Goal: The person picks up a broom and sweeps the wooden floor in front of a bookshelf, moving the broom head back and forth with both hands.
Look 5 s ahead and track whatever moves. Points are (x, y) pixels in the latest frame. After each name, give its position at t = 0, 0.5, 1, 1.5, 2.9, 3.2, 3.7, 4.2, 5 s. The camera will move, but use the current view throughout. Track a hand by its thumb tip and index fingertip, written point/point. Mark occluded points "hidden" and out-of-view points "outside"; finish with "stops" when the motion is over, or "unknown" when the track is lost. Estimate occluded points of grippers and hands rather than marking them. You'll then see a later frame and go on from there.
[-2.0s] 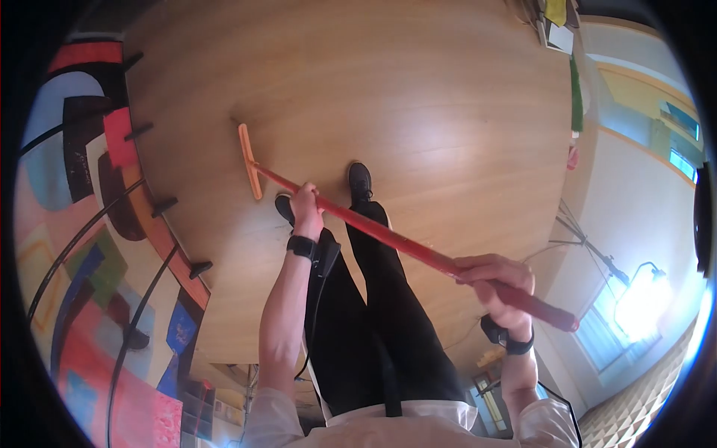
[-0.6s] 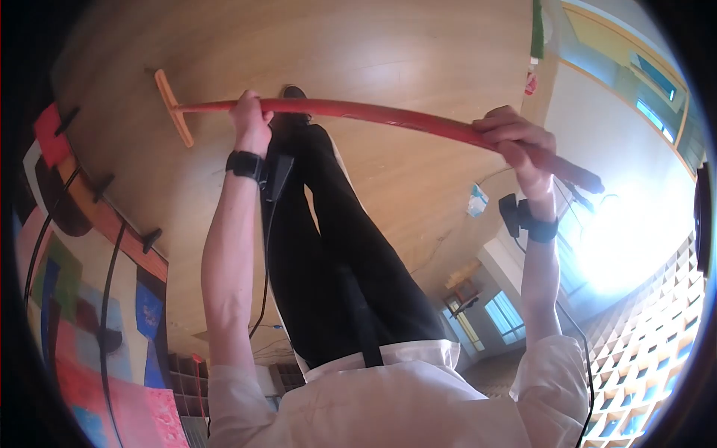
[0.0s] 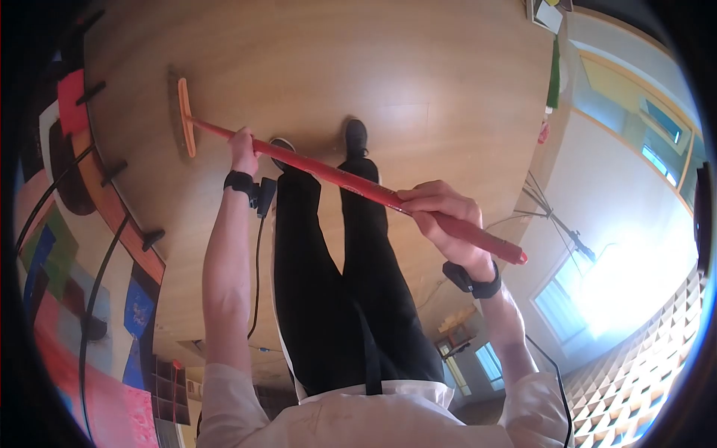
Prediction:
red-handled broom with orange head: (308, 165) (407, 146) (503, 133) (482, 131) (556, 131) (560, 131) (519, 128) (523, 131) (590, 139)
left hand: (249, 130)/(248, 134) (323, 114)/(324, 117) (432, 105)/(434, 108) (399, 103)/(403, 109) (498, 106)/(500, 109) (504, 107)/(508, 111) (448, 98)/(450, 103) (453, 100)/(454, 103) (556, 117)/(555, 121)
right hand: (421, 213)/(409, 208) (519, 188)/(516, 180) (590, 183)/(590, 177) (587, 180)/(588, 178) (617, 176)/(618, 172) (622, 175)/(623, 175) (592, 169)/(593, 167) (589, 167)/(589, 164) (635, 176)/(631, 174)

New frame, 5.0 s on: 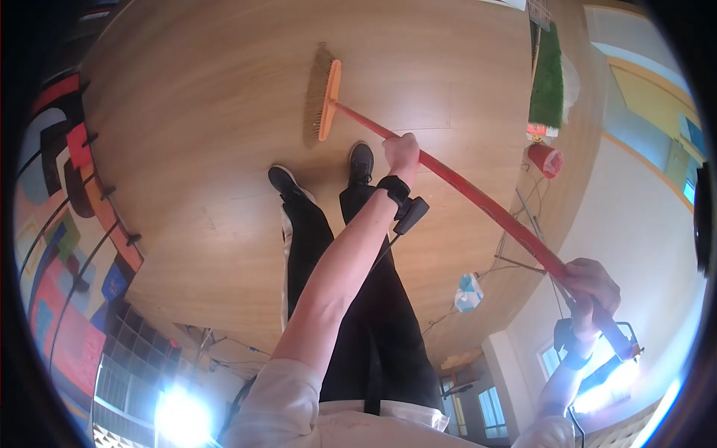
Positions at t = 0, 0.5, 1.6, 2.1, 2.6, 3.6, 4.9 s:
red-handled broom with orange head: (448, 176) (384, 182) (477, 167) (428, 190) (353, 246) (241, 239) (340, 344)
left hand: (409, 138)/(412, 145) (339, 143)/(338, 148) (441, 130)/(436, 136) (415, 138)/(397, 134) (362, 193)/(347, 182) (228, 180)/(228, 185) (314, 225)/(315, 233)
right hand: (581, 292)/(573, 280) (523, 275)/(518, 271) (614, 296)/(606, 287) (457, 352)/(470, 332) (365, 385)/(362, 379) (295, 351)/(302, 330) outside

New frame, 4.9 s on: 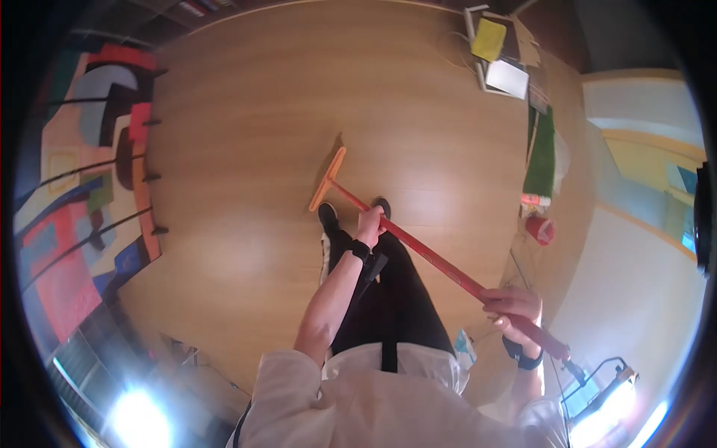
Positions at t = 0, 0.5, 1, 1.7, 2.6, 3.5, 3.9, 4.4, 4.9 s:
red-handled broom with orange head: (409, 241) (318, 295) (323, 290) (379, 236) (363, 249) (389, 274) (397, 290) (398, 262) (389, 275)
left hand: (382, 209)/(382, 214) (316, 250)/(316, 254) (337, 244)/(335, 246) (376, 193)/(373, 192) (370, 197)/(367, 198) (384, 231)/(382, 234) (393, 255)/(387, 252) (398, 217)/(393, 217) (391, 239)/(385, 237)
right hand: (492, 323)/(490, 309) (348, 404)/(357, 379) (312, 389)/(322, 371) (383, 302)/(389, 298) (359, 310)/(364, 308) (399, 347)/(397, 344) (406, 367)/(404, 367) (405, 352)/(406, 349) (391, 356)/(390, 353)

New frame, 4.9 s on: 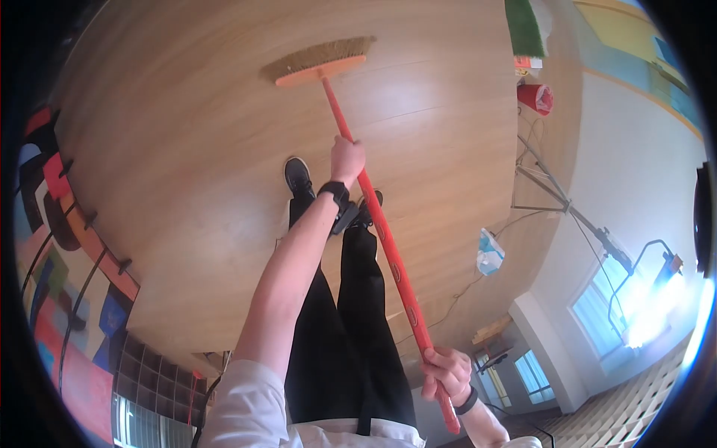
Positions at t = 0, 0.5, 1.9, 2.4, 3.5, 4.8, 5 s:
red-handled broom with orange head: (373, 206) (395, 265) (517, 140) (512, 109) (193, 206) (207, 202) (173, 218)
left hand: (356, 140)/(346, 143) (377, 197)/(367, 199) (523, 187)/(522, 157) (529, 137)/(520, 112) (126, 303)/(140, 262) (141, 281)/(160, 243) (115, 314)/(127, 273)
right hand: (430, 369)/(426, 367) (441, 399)/(438, 398) (514, 108)/(518, 105) (513, 82)/(515, 81) (237, 160)/(276, 147) (263, 149)/(288, 136) (216, 175)/(251, 156)

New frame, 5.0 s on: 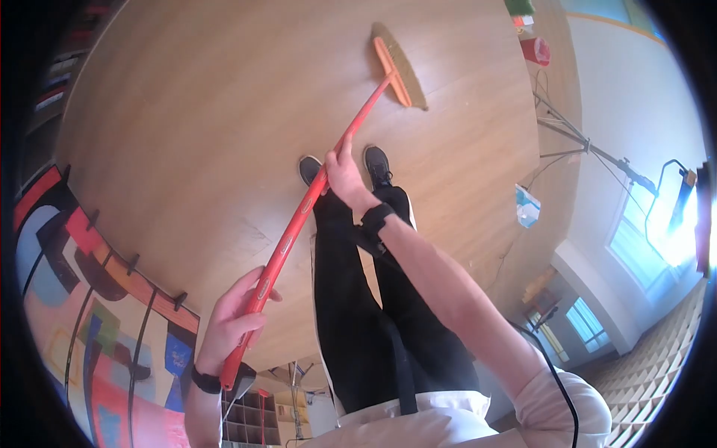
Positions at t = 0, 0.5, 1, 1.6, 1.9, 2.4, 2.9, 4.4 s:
red-handled broom with orange head: (310, 199) (449, 443) (544, 359) outside (200, 424) (151, 409) (122, 395) (130, 341)
left hand: (265, 322)/(269, 270) outside/(455, 428) outside/(447, 427) (223, 393)/(227, 384) (174, 387)/(184, 384) (149, 361)/(154, 365) (125, 353)/(128, 356) (135, 319)/(137, 321)
right hand: (332, 156)/(358, 135) (431, 263)/(452, 204) (517, 361)/(516, 349) outside/(229, 443) outside/(190, 446) outside (125, 442)/(119, 438) (123, 364)/(120, 364)

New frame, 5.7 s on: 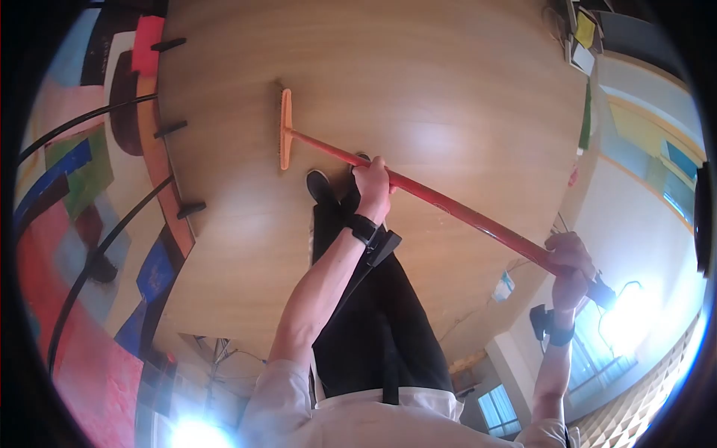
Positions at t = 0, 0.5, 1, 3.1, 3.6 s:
red-handled broom with orange head: (420, 192) (291, 202) (335, 207) (521, 209) (563, 215)
left hand: (379, 160)/(379, 168) (260, 164)/(260, 169) (280, 160)/(278, 163) (453, 186)/(446, 178) (523, 190)/(524, 192)
right hand: (566, 271)/(550, 261) (406, 283)/(403, 293) (455, 266)/(451, 282) (606, 239)/(600, 249) (630, 252)/(624, 263)

